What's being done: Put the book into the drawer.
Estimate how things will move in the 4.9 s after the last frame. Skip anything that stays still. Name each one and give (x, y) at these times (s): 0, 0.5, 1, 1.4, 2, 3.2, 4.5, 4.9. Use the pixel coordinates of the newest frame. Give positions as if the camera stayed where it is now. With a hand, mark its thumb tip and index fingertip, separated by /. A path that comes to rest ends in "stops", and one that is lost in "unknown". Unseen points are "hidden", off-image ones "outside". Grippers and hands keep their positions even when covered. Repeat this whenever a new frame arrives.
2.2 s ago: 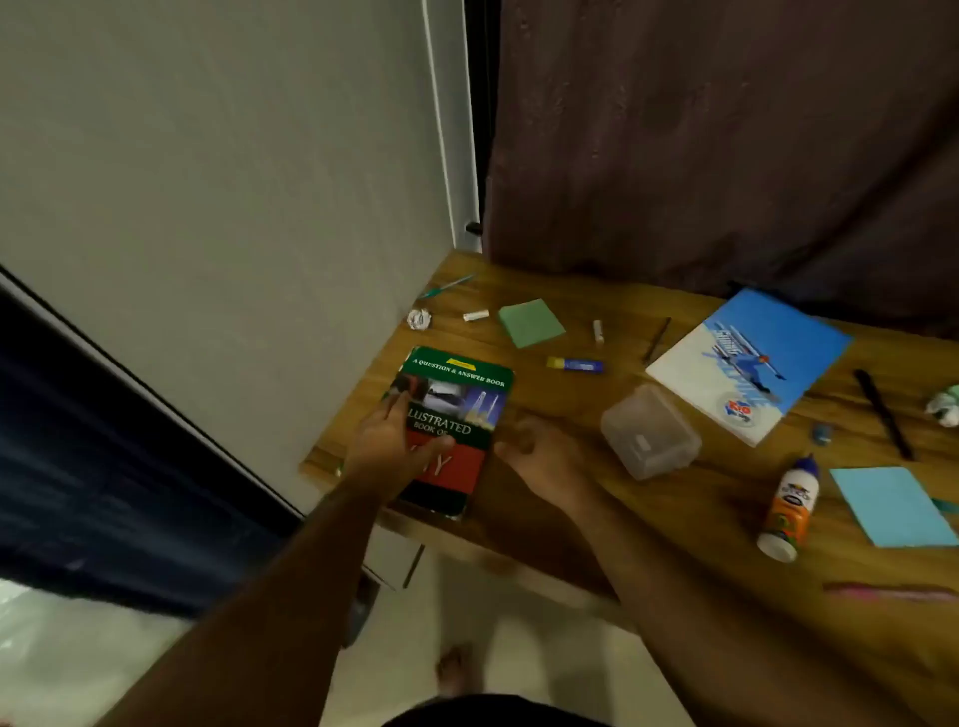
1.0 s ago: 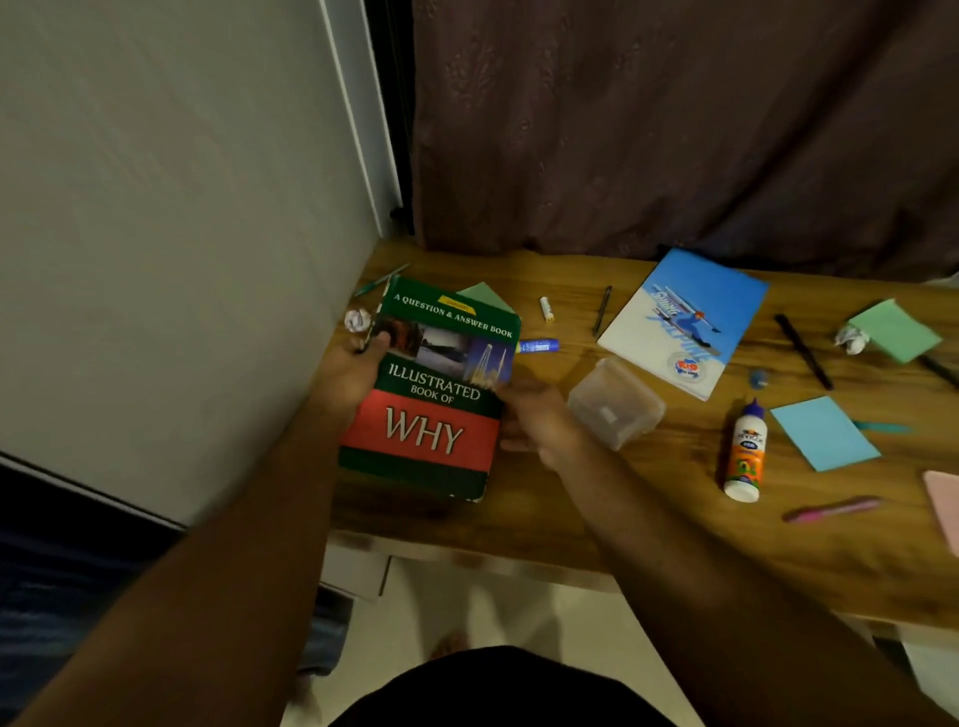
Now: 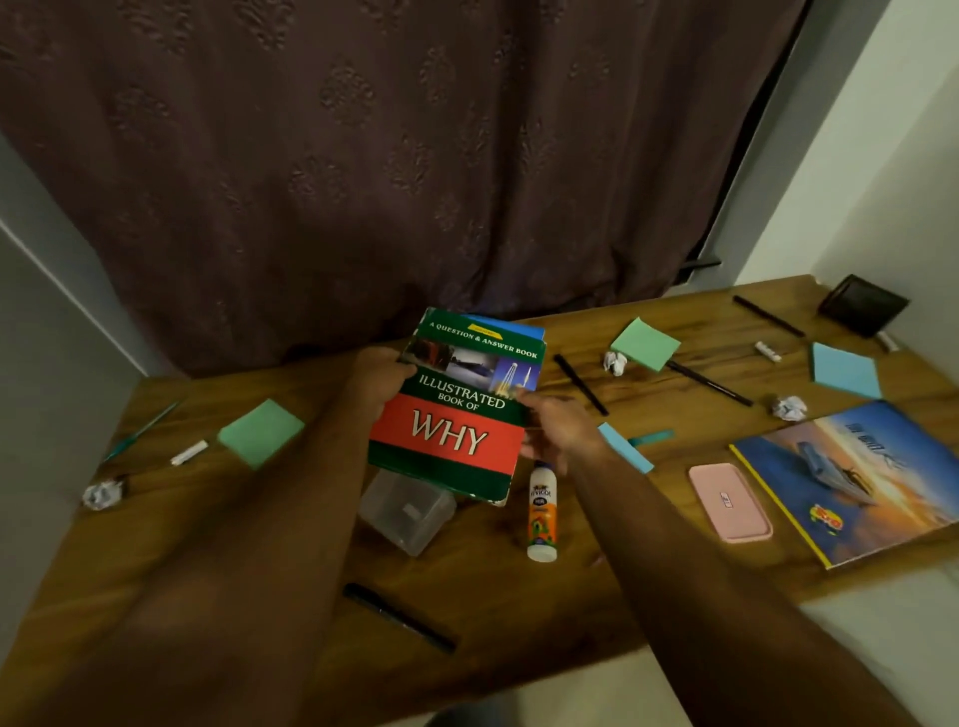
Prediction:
green and red WHY book: (458, 405) (477, 374) (484, 368) (480, 368) (496, 336) (921, 473) (915, 489) outside
blue and white notebook: (520, 328) (520, 328) (520, 328) (475, 474) (476, 440) (766, 548) (767, 573) (820, 485)
notebook with ship cover and yellow spine: (850, 480) (850, 480) (850, 480) (850, 480) (850, 480) (850, 480) (803, 563) (910, 481)
left hand: (414, 364)/(421, 365) (440, 356)/(441, 352) (451, 350)/(443, 348) (447, 343)/(448, 350) (466, 305)/(456, 312) (897, 410)/(887, 414) (909, 430)/(865, 425) outside
right hand: (515, 392)/(512, 407) (503, 355)/(506, 367) (508, 350)/(516, 359) (507, 349)/(514, 357) (534, 339)/(529, 357) (957, 521)/(957, 520) outside outside

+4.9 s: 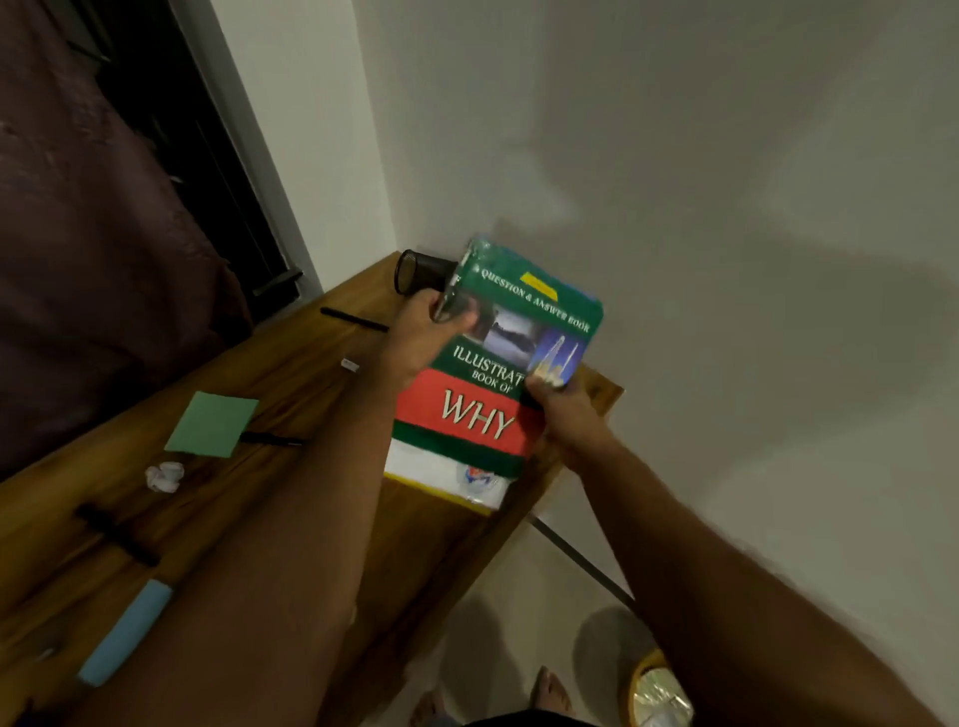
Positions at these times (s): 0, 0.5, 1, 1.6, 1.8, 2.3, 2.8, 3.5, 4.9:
green and red WHY book: (493, 364) (475, 346) (472, 370) (473, 368) (485, 374) (487, 466) (483, 466) (469, 459) (474, 460)
blue and white notebook: (450, 474) (464, 249) (455, 264) (464, 252) (516, 259) (544, 387) stops
left hand: (475, 315)/(464, 309) (434, 337)/(410, 309) (441, 372)/(412, 345) (436, 364)/(422, 347) (447, 340)/(446, 330) (458, 423)/(450, 415) (452, 417)/(443, 409) (561, 488)/(567, 497) (383, 705)/(426, 625)
right hand: (524, 382)/(528, 375) (522, 347)/(530, 314) (522, 363)/(527, 341) (529, 370)/(534, 351) (526, 387)/(535, 384) (514, 484)/(528, 476) (514, 471)/(522, 478) (560, 512)/(553, 539) (546, 490)/(508, 520)

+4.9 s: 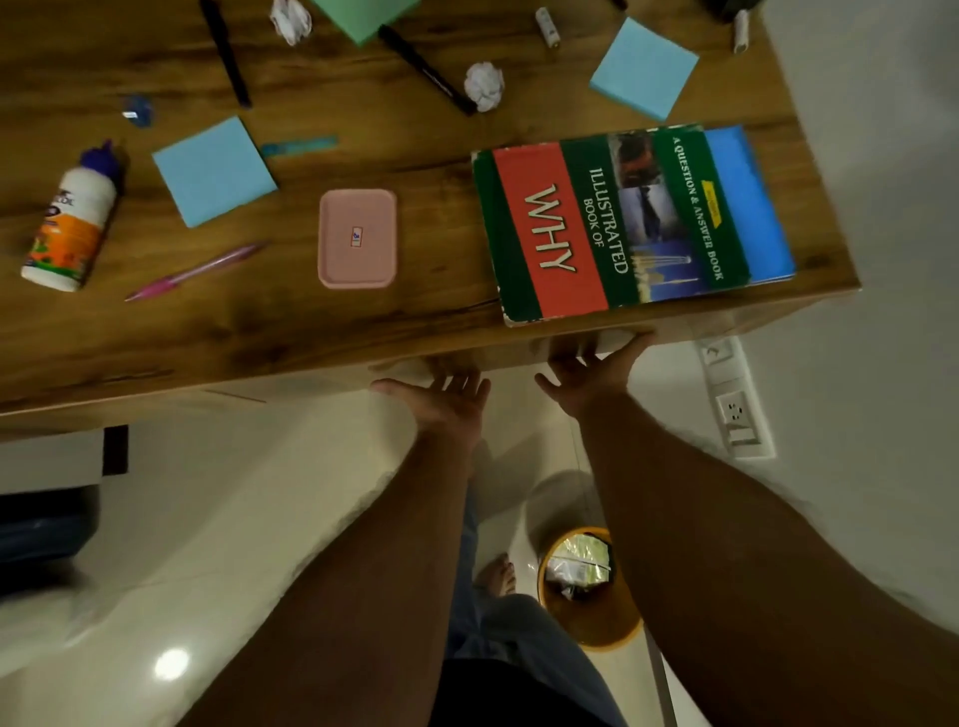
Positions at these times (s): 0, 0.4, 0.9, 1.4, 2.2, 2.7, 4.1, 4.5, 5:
green and red WHY book: (607, 225) (607, 225) (607, 225) (607, 225) (607, 225) (611, 227) (618, 388) (644, 454) (684, 504)
blue and white notebook: (752, 202) (752, 202) (752, 202) (752, 202) (752, 202) (752, 202) (736, 292) (738, 369) (732, 422)
wooden drawer: (509, 357) (510, 379) (515, 447) (516, 480) (530, 508) (493, 503) stops
left hand: (374, 374)/(447, 354) (388, 418)/(455, 403) (442, 508)/(500, 505) (523, 511)/(495, 489) (534, 591)/(517, 552) (622, 226)/(603, 198) (598, 341)/(562, 355) (600, 420)/(582, 450) (616, 507)/(608, 522)
right hand: (652, 327)/(584, 332) (655, 377)/(584, 378) (678, 471)/(630, 469) (585, 488)/(594, 469) (573, 547)/(594, 512) (650, 349)/(632, 350) (709, 446)/(690, 438) (756, 527)/(730, 525) (813, 560)/(796, 575)

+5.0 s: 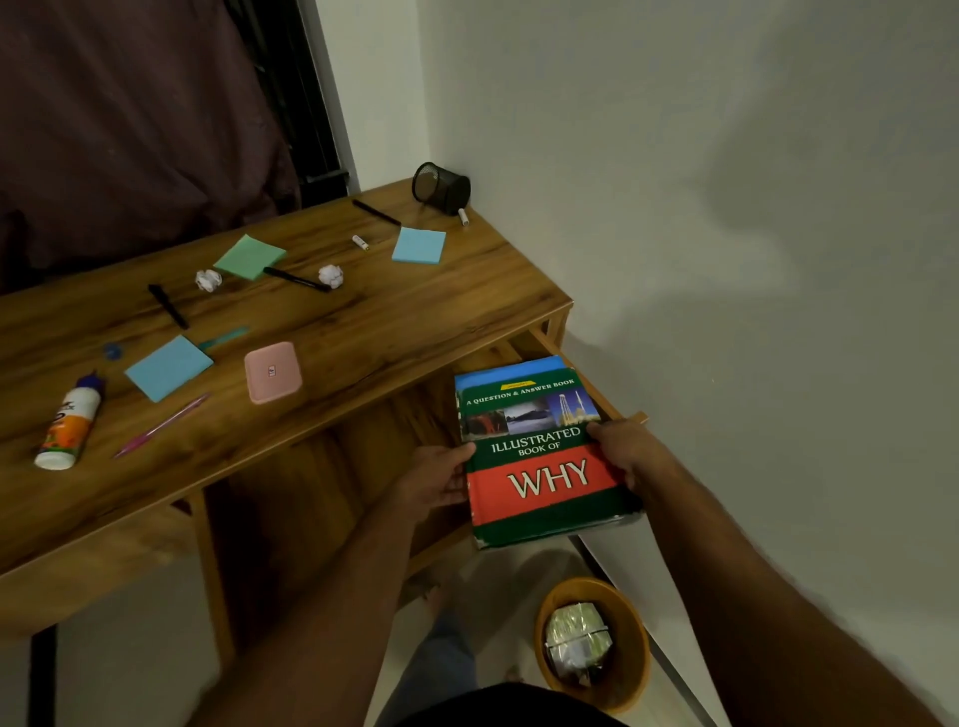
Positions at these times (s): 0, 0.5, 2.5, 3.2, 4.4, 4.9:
green and red WHY book: (539, 453) (492, 423) (502, 406) (499, 406) (480, 378) hidden
blue and white notebook: (509, 372) hidden hidden (462, 359) hidden hidden
wooden drawer: (397, 487) (397, 487) (397, 487) (397, 487) (401, 449) (390, 417)
left hand: (474, 448)/(474, 461) (438, 432)/(444, 439) (480, 433)/(486, 429) (468, 454)/(473, 452) (341, 463)/(383, 481) (318, 392)/(356, 414)
right hand: (588, 425)/(587, 439) (521, 383)/(526, 395) (529, 423)/(534, 411) (502, 442)/(503, 439) (487, 392)/(475, 418) (456, 328)/(434, 367)

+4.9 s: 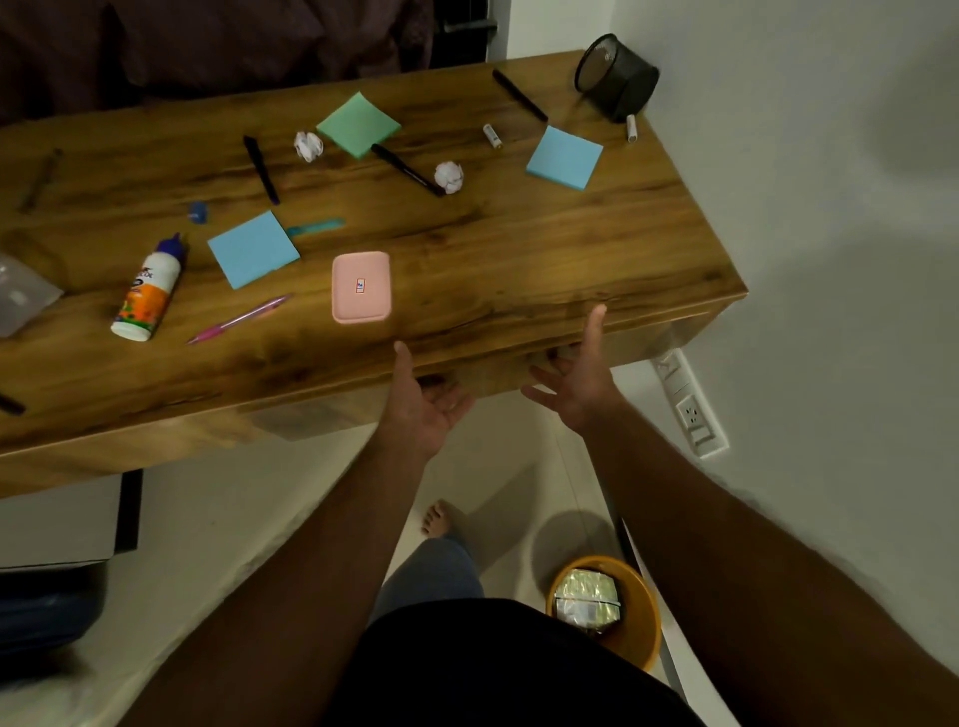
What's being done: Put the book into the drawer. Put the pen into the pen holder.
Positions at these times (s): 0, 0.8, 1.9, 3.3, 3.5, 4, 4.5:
black mesh pen holder: (616, 76) (616, 76) (616, 76) (598, 67) (586, 35) (474, 169) (490, 219)
left hand: (409, 338)/(442, 364) (439, 357)/(444, 362) (354, 223)/(373, 240) (523, 123)/(527, 139) (512, 120)/(515, 135) (507, 160)/(456, 143) (529, 225)/(454, 193)
right hand: (595, 304)/(545, 333) (553, 319)/(518, 348) (420, 224)/(420, 239) (591, 90)/(624, 43) (579, 57)/(614, 6) (490, 185)/(493, 103) (508, 235)/(499, 158)

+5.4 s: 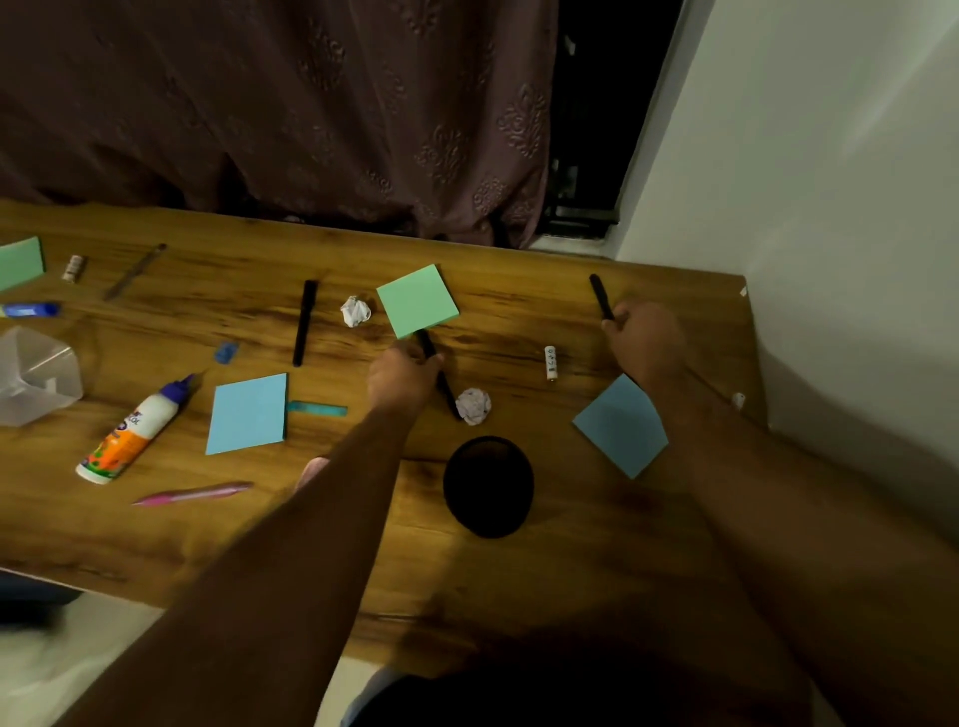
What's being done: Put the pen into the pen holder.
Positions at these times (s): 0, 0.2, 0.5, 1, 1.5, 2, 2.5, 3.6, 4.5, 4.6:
dark pen with blue cap: (439, 375) (439, 374) (432, 368) (437, 372) (455, 435) (454, 454) stops
black pen: (605, 307) (606, 309) (609, 297) (528, 319) (486, 411) (467, 438) (496, 447) (504, 466) stops
left hand: (442, 352)/(423, 355) (449, 359)/(428, 364) (436, 352)/(425, 356) (442, 366)/(428, 356) (465, 448)/(449, 442) (469, 471)/(453, 460) (467, 472)/(455, 455) (376, 440)/(382, 437) (209, 358)/(216, 357) (227, 344)/(238, 348)
right hand: (605, 319)/(615, 320) (606, 323)/(617, 330) (615, 315)/(616, 313) (519, 346)/(524, 342) (490, 457)/(493, 446) (493, 461)/(495, 461) (493, 450)/(488, 440) (445, 386)/(445, 383) (277, 401)/(293, 393) (281, 394)/(297, 391)

